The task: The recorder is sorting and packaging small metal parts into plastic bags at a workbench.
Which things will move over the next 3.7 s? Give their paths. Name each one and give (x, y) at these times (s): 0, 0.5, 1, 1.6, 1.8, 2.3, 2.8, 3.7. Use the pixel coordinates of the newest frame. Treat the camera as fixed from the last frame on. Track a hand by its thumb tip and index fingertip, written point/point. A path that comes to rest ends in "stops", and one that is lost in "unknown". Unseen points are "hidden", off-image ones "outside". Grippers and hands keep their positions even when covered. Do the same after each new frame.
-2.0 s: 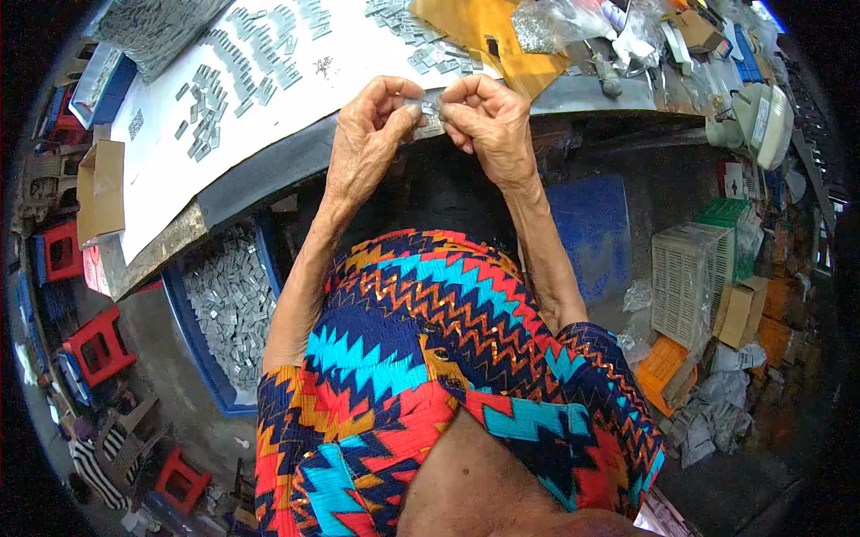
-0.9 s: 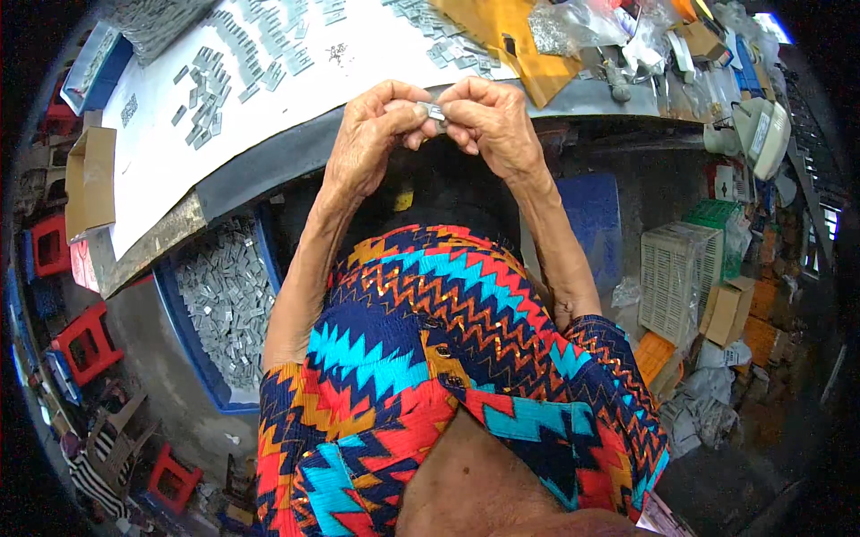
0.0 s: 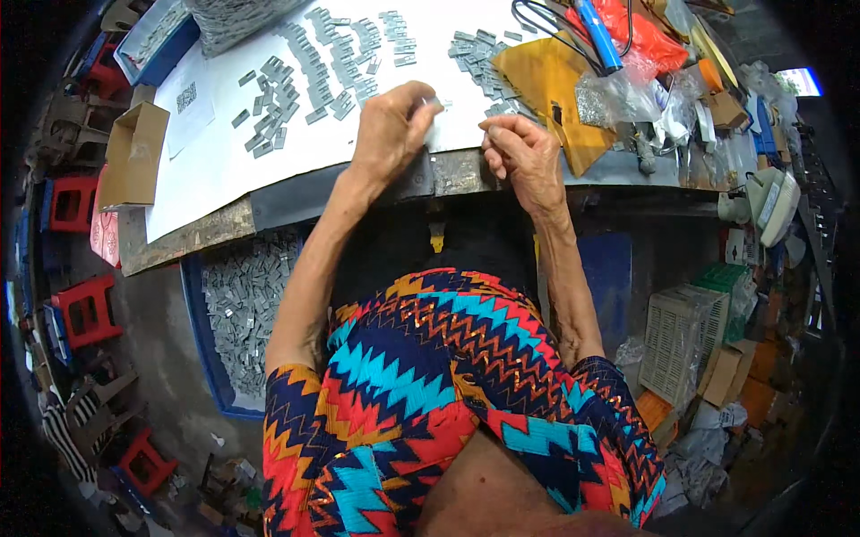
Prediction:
small grey rectangular plate: (435, 103) (396, 78) (397, 73) (412, 72) stops
left hand: (435, 108)/(429, 97) (390, 78)/(383, 71) (387, 76)/(385, 68) (438, 99)/(439, 95) (472, 118)/(468, 113) (484, 134)/(470, 116) (487, 141)/(485, 123) (490, 148)/(492, 131)
right hand: (494, 130)/(483, 130) (533, 144)/(524, 138) (566, 109)/(563, 108) (550, 102)/(554, 101) (549, 103)/(557, 102) (549, 102)/(553, 106) (562, 101)/(566, 106) (578, 109)/(572, 105)

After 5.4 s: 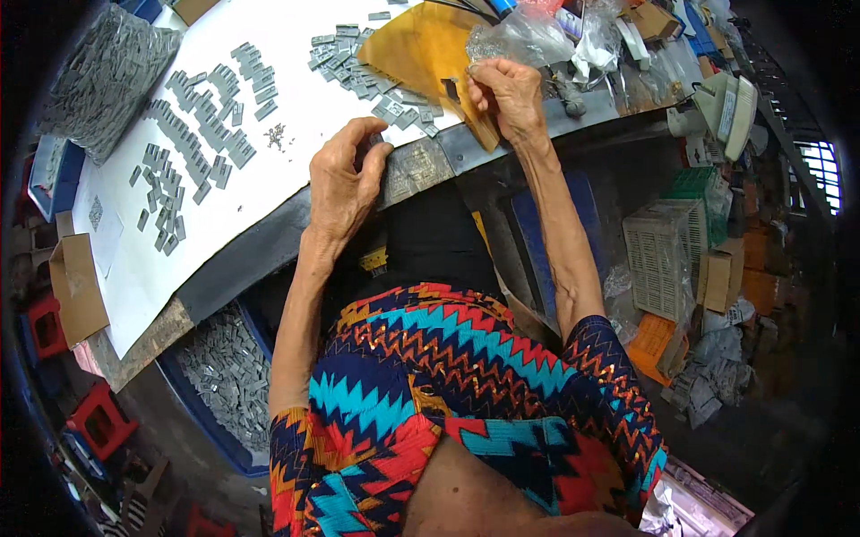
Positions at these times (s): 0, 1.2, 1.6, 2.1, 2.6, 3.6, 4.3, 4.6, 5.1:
small grey rectangular plate: (372, 138) (377, 136) (377, 142) (390, 156) (387, 172) (390, 166) (381, 151) (376, 155) (269, 170)
left hand: (385, 147)/(381, 129) (373, 135)/(379, 117) (373, 140)/(389, 120) (375, 158)/(378, 124) (374, 162)/(372, 140) (382, 166)/(386, 147) (374, 163)/(369, 145) (370, 167)/(365, 151) (280, 177)/(272, 165)
right hand: (475, 67)/(473, 77) (415, 132)/(405, 127) (410, 142)/(400, 136) (415, 147)/(407, 139) (401, 167)/(401, 157) (400, 161)/(399, 158) (397, 141)/(387, 141) (388, 145)/(383, 146) (383, 133)/(373, 134)

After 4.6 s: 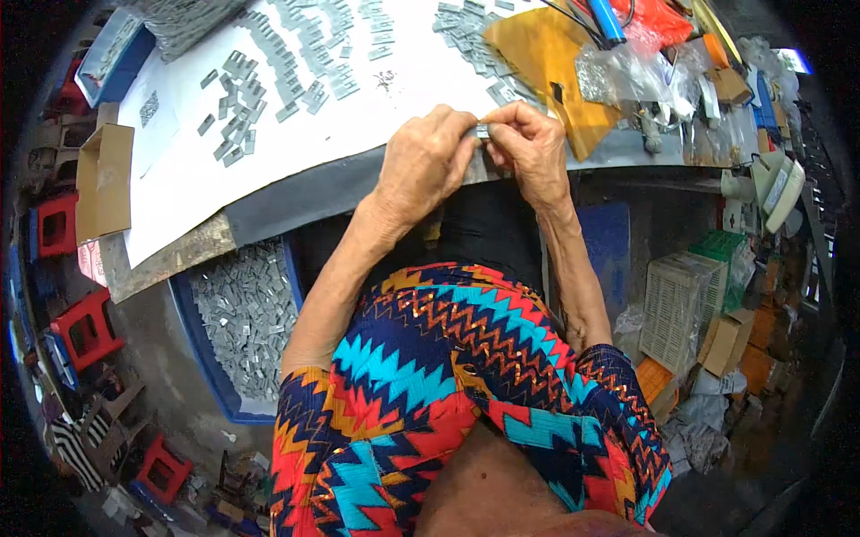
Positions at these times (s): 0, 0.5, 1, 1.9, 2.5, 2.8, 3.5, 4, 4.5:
small grey rectangular plate: (481, 132) (370, 112) (354, 112) stops
left hand: (468, 141)/(469, 125) (376, 123)/(371, 109) (348, 121)/(345, 109) (343, 119)/(343, 106) (343, 120)/(342, 106) (341, 120)/(339, 105) (337, 120)/(335, 102) (371, 108)/(381, 90) (490, 102)/(485, 84)
right hand: (490, 127)/(483, 126) (491, 114)/(480, 111) (579, 109)/(569, 105) (563, 83)/(565, 84) (563, 84)/(566, 86) (562, 83)/(567, 84) (565, 85)/(571, 87) (570, 84)/(575, 87) (564, 82)/(565, 83)

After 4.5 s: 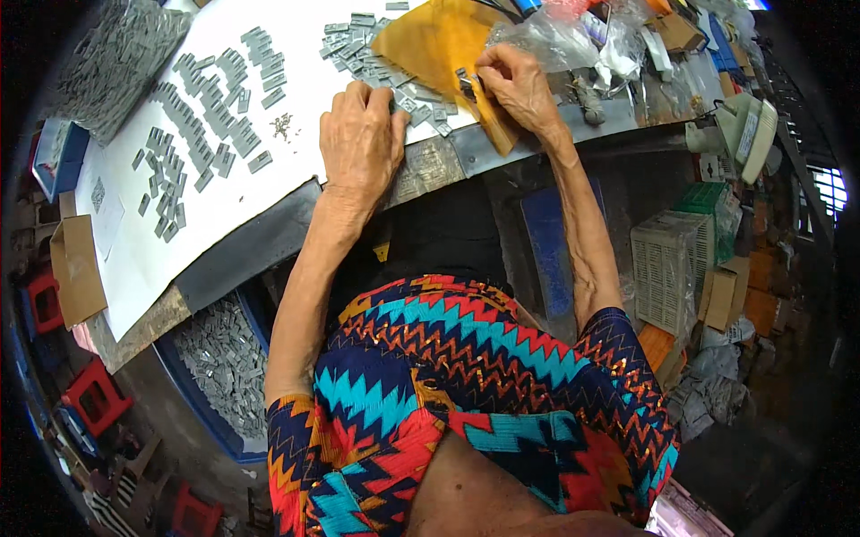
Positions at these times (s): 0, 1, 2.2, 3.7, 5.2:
small grey rectangular plate: (397, 110) (389, 114) (380, 132) (402, 172) (400, 167)
left hand: (400, 113)/(390, 96) (391, 123)/(390, 106) (373, 137)/(391, 111) (387, 165)/(398, 152) (390, 179)/(389, 161)
right hand: (483, 69)/(485, 69) (489, 73)/(490, 73) (412, 125)/(398, 119) (415, 168)/(417, 163) (410, 154)/(410, 158)

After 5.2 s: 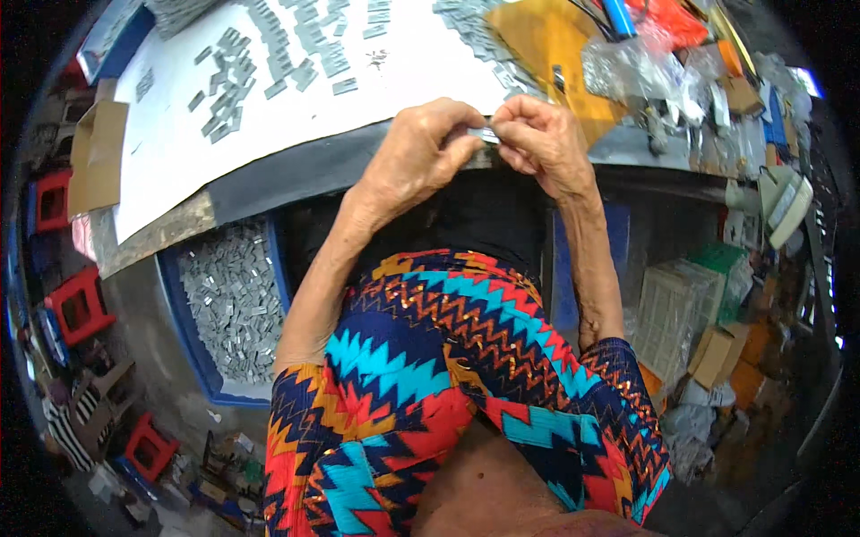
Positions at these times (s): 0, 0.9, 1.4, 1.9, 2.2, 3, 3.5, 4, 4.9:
small grey rectangular plate: (484, 134) (347, 104) (347, 104) (346, 84) hidden hidden hidden hidden hidden
left hand: (473, 141)/(476, 125) (342, 111)/(334, 103) (341, 110)/(334, 102) (339, 90)/(331, 85) (335, 80)/(327, 74) (356, 92)/(352, 84) (360, 96)/(358, 90) stops
right hand: (498, 125)/(496, 129) (514, 117)/(507, 121) (521, 125)/(517, 126) (525, 125)/(518, 125) (531, 128)/(525, 128) (565, 66)/(563, 63) (557, 66)/(557, 64) (569, 80)/(563, 63) (574, 87)/(568, 63)

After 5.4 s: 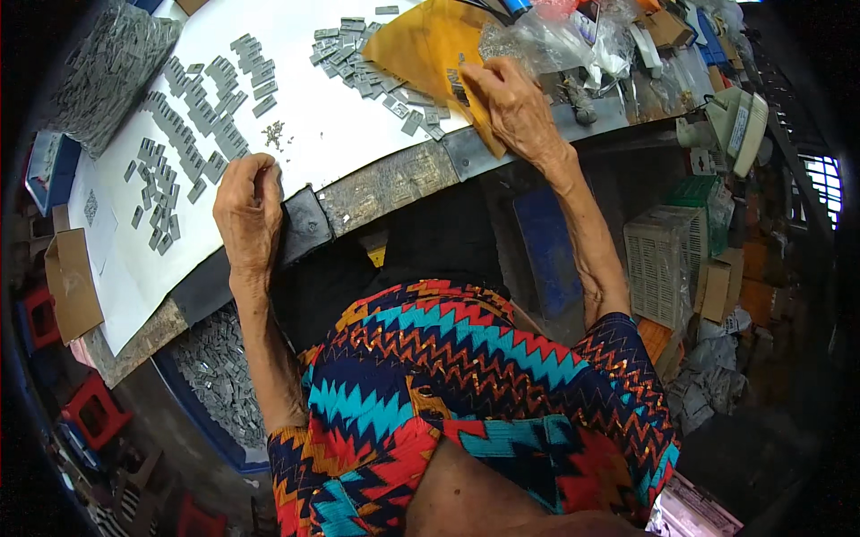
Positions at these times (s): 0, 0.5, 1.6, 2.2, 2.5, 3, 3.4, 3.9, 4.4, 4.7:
right hand: (482, 90)/(471, 70) (508, 88)/(494, 69) (491, 76)/(473, 59) (489, 74)/(469, 53) (488, 70)/(466, 51) (496, 78)/(472, 61) (481, 90)/(463, 77) (490, 94)/(470, 82) (491, 91)/(471, 81) (484, 96)/(462, 82)

